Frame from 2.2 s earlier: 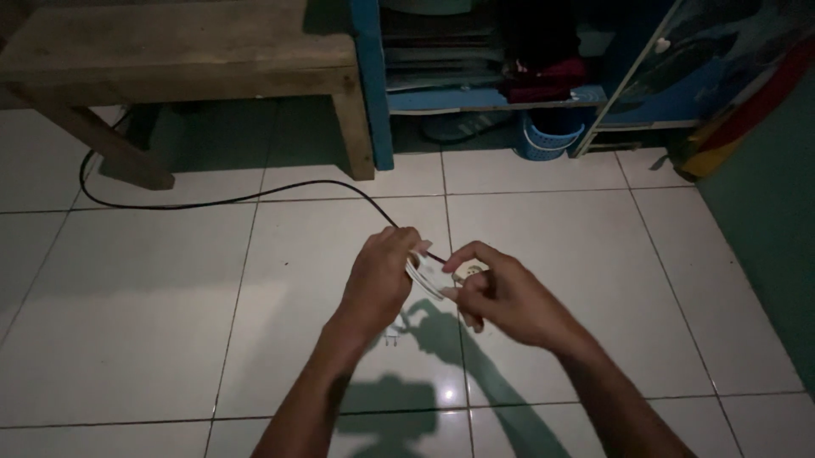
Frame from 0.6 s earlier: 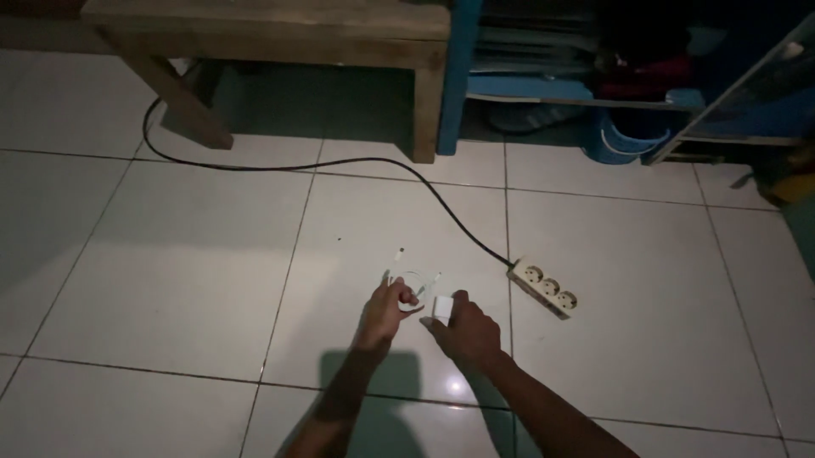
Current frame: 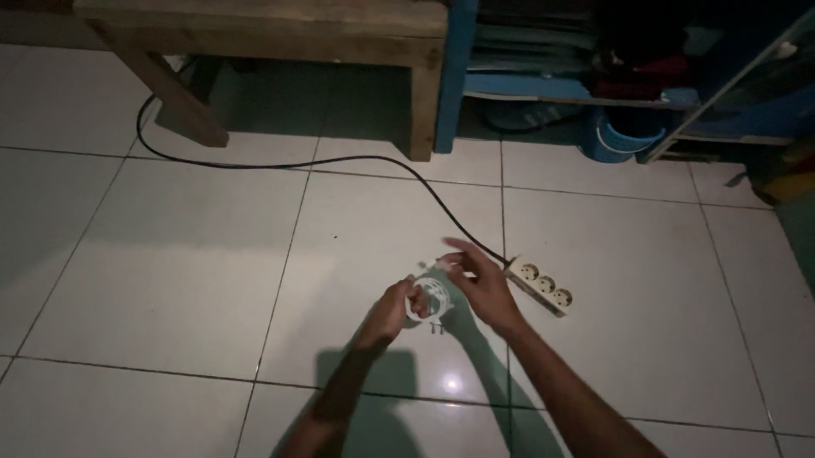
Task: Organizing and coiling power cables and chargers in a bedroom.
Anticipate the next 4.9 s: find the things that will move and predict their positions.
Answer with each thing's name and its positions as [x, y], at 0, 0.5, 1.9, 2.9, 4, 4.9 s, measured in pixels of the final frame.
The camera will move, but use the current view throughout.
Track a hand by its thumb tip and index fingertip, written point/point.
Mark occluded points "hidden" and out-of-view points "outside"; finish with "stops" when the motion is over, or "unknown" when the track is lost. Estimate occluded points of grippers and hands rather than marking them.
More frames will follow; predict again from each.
coiled white charging cable: [429, 299] [429, 302] [442, 298] [485, 248] [536, 247] [503, 238]
left hand: [408, 278]/[414, 307] [419, 275]/[430, 297] [439, 276]/[433, 283] [488, 234]/[484, 222] [522, 222]/[528, 214] [505, 225]/[507, 230]
right hand: [453, 260]/[452, 237] [438, 279]/[443, 271] [451, 300]/[453, 292] [509, 252]/[510, 238] [555, 235]/[566, 214] [516, 251]/[516, 235]

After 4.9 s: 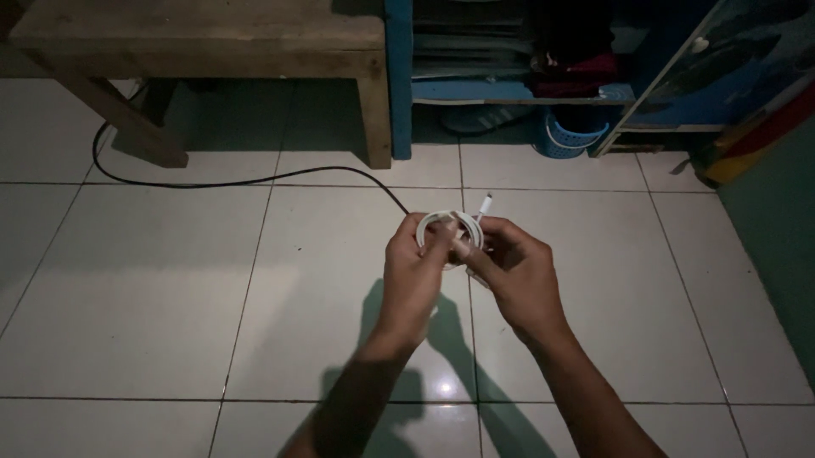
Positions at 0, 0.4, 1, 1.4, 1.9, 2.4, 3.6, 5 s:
coiled white charging cable: [450, 234] [450, 235] [436, 234] [450, 239] [500, 147] outside hidden hidden
left hand: [450, 221]/[454, 226] [440, 229]/[449, 230] [432, 220]/[443, 246] [438, 231]/[441, 237] [488, 154]/[482, 127] outside unknown
right hand: [462, 246]/[463, 230] [467, 242]/[457, 225] [458, 241]/[453, 224] [466, 237]/[471, 218] [542, 144]/[542, 118] outside unknown

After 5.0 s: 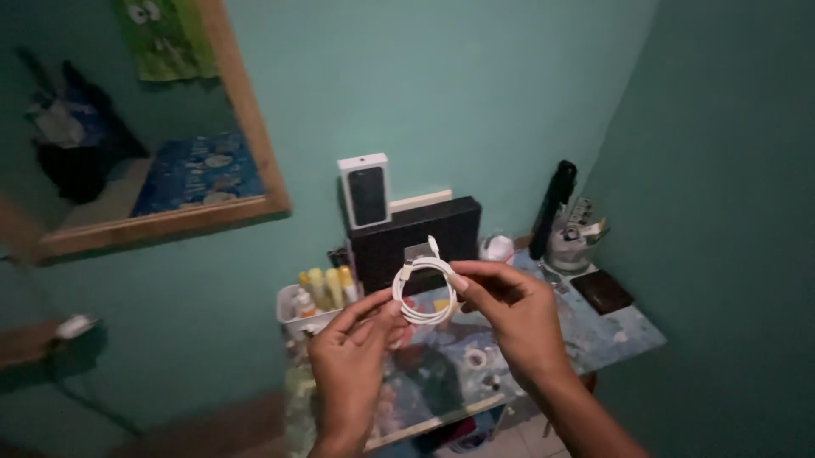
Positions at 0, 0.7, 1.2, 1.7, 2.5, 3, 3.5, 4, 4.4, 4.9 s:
coiled white charging cable: [425, 290] [510, 291] [537, 304] [526, 299] [536, 284] [536, 284] [536, 284] [536, 284] hidden hidden
left hand: [390, 308]/[392, 293] [495, 291]/[494, 286] [526, 310]/[519, 309] [522, 306]/[518, 302] [462, 306]/[466, 296] [314, 413]/[331, 389] outside outside outside outside
right hand: [460, 282]/[454, 266] [539, 279]/[534, 273] [561, 293]/[559, 288] [547, 296]/[540, 286] [501, 288]/[485, 277] [380, 385]/[361, 360] outside outside outside outside

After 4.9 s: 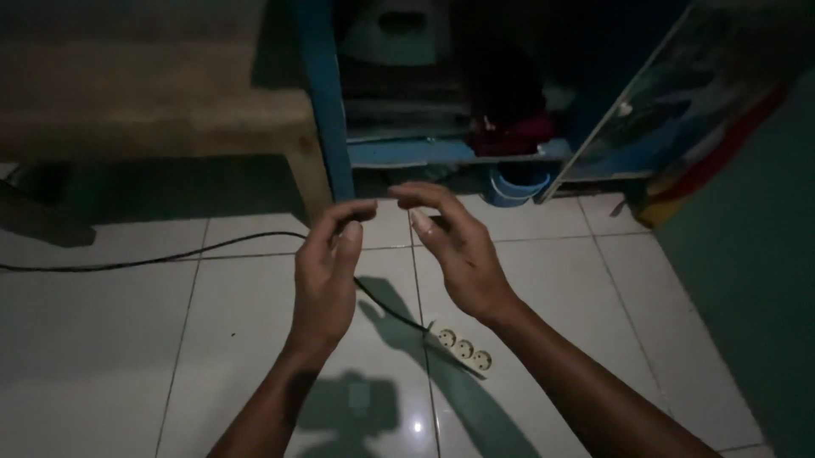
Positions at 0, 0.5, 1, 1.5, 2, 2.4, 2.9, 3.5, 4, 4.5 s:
white charger adapter: [359, 399] [359, 399] [359, 399] [354, 394] [360, 391] [364, 371] [387, 305] [427, 291] [437, 321] [433, 327]
left hand: [357, 228]/[372, 208] [363, 326]/[363, 313] [355, 365]/[347, 346] [344, 387]/[347, 369] [355, 387]/[348, 369] [359, 362]/[353, 346] [378, 294]/[371, 267] [409, 293]/[393, 231] [412, 329]/[402, 269] [411, 336]/[397, 278]
right hand: [419, 223]/[397, 193] [390, 312]/[380, 295] [364, 371]/[359, 345] [369, 377]/[365, 370] [375, 372]/[369, 365] [375, 360]/[375, 339] [391, 303]/[398, 271] [449, 266]/[453, 243] [476, 273]/[468, 290] [470, 279]/[465, 295]

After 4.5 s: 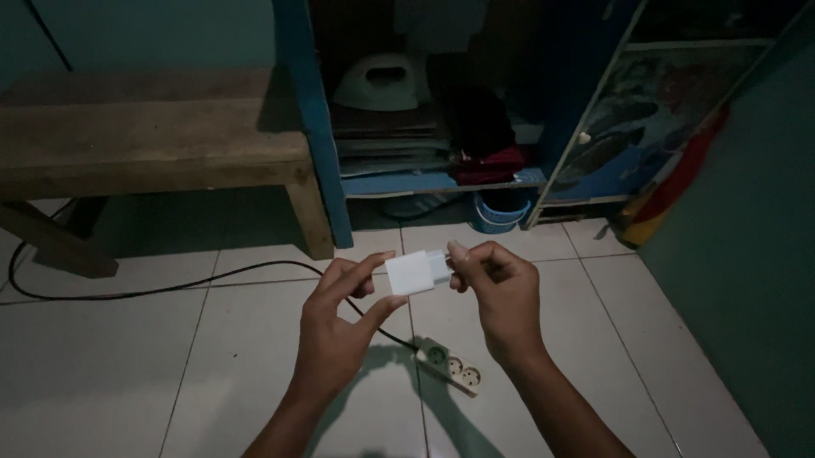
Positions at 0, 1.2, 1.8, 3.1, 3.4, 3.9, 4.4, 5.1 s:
white charger adapter: [416, 272] hidden hidden outside outside outside outside outside

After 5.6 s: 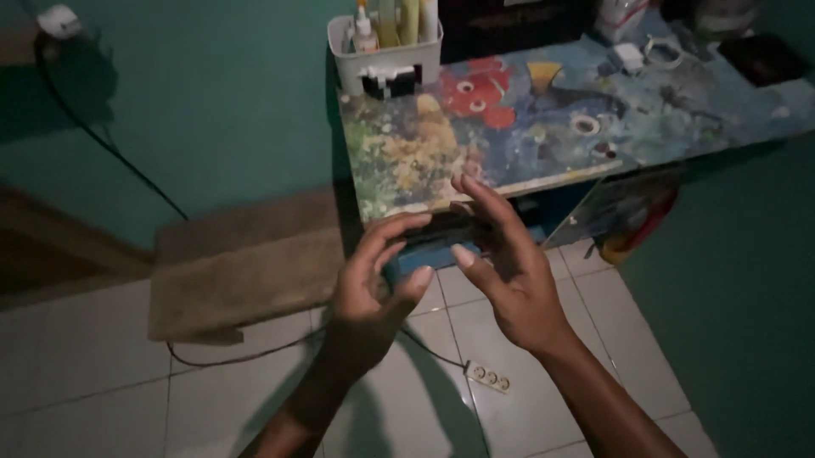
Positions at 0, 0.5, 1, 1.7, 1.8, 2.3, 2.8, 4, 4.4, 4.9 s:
cream power strip with black cord: [489, 378] [489, 378] [489, 378] [465, 382] [466, 380] [459, 379] [454, 379] [444, 373] [367, 376] outside
left hand: [425, 271]/[424, 221] [461, 378]/[454, 336] [469, 406]/[460, 382] [449, 395]/[443, 379] [449, 395]/[443, 379] [431, 397]/[442, 369] [405, 371]/[402, 363] [352, 401]/[345, 408] outside outside
right hand: [458, 256]/[467, 183] [478, 362]/[479, 311] [482, 393]/[478, 361] [460, 392]/[463, 365] [461, 394]/[463, 367] [456, 391]/[461, 369] [450, 394]/[455, 367] [447, 379]/[450, 348] [377, 385]/[373, 348] outside/[105, 404]

